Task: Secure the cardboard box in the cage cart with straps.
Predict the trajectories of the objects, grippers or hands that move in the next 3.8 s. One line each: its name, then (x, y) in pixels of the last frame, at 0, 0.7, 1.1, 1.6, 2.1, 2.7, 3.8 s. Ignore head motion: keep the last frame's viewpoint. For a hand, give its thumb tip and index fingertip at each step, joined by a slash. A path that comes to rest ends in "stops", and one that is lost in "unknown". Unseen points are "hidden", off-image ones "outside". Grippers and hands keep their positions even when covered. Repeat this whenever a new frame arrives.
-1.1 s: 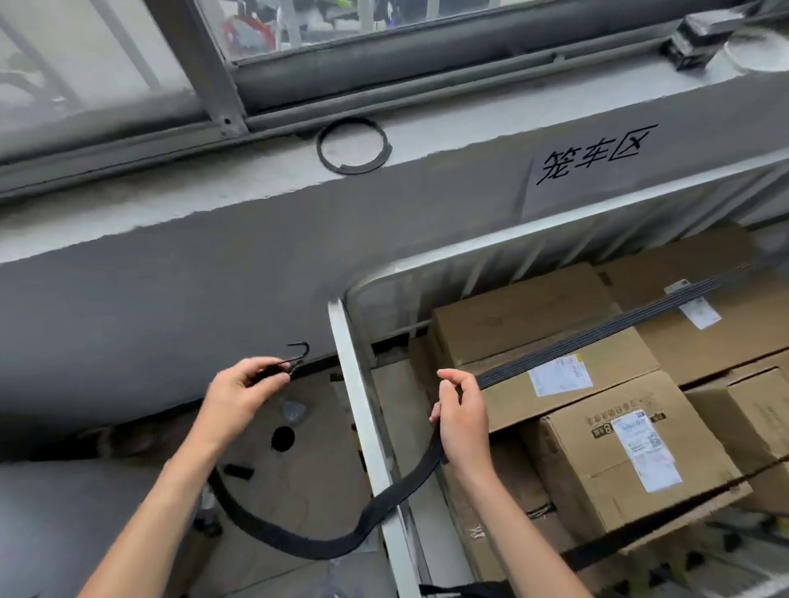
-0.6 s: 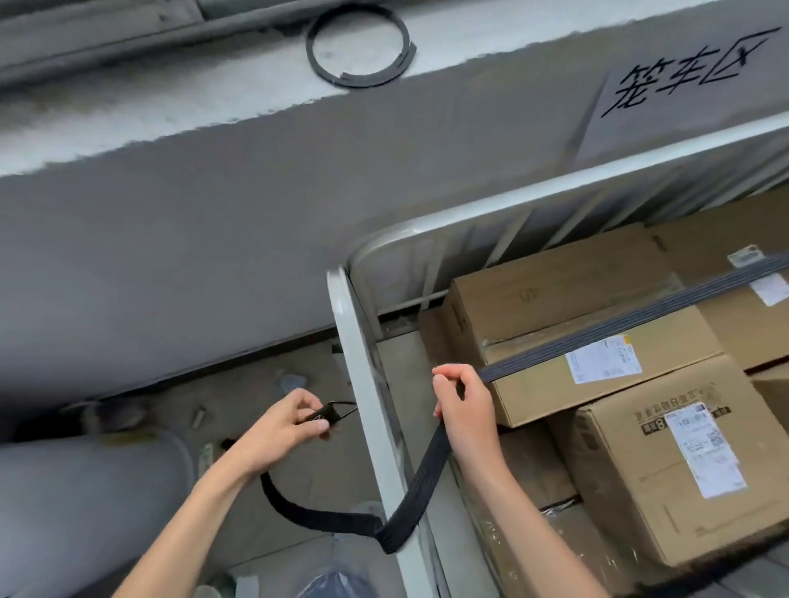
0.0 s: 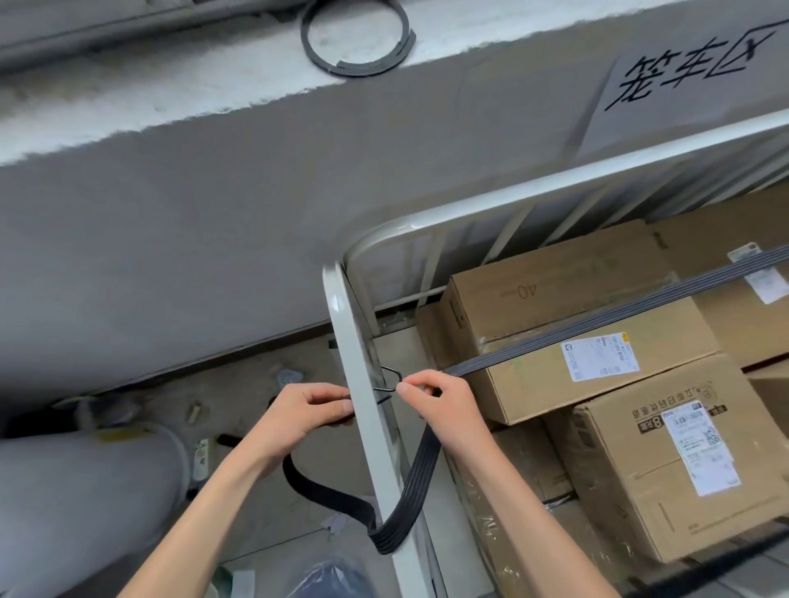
black elastic strap with metal hooks: (425, 462) (479, 453) (644, 502) (707, 437) (682, 292) (660, 265) (606, 261)
left hand: (356, 406)/(361, 396) (449, 386)/(434, 373) outside outside outside (773, 185)/(752, 197) (684, 204)/(674, 218)
right hand: (400, 385)/(397, 389) (505, 375)/(500, 379) (703, 398)/(688, 431) (768, 395)/(771, 394) (744, 248)/(719, 255) (724, 225)/(714, 219) (653, 257)/(643, 236)

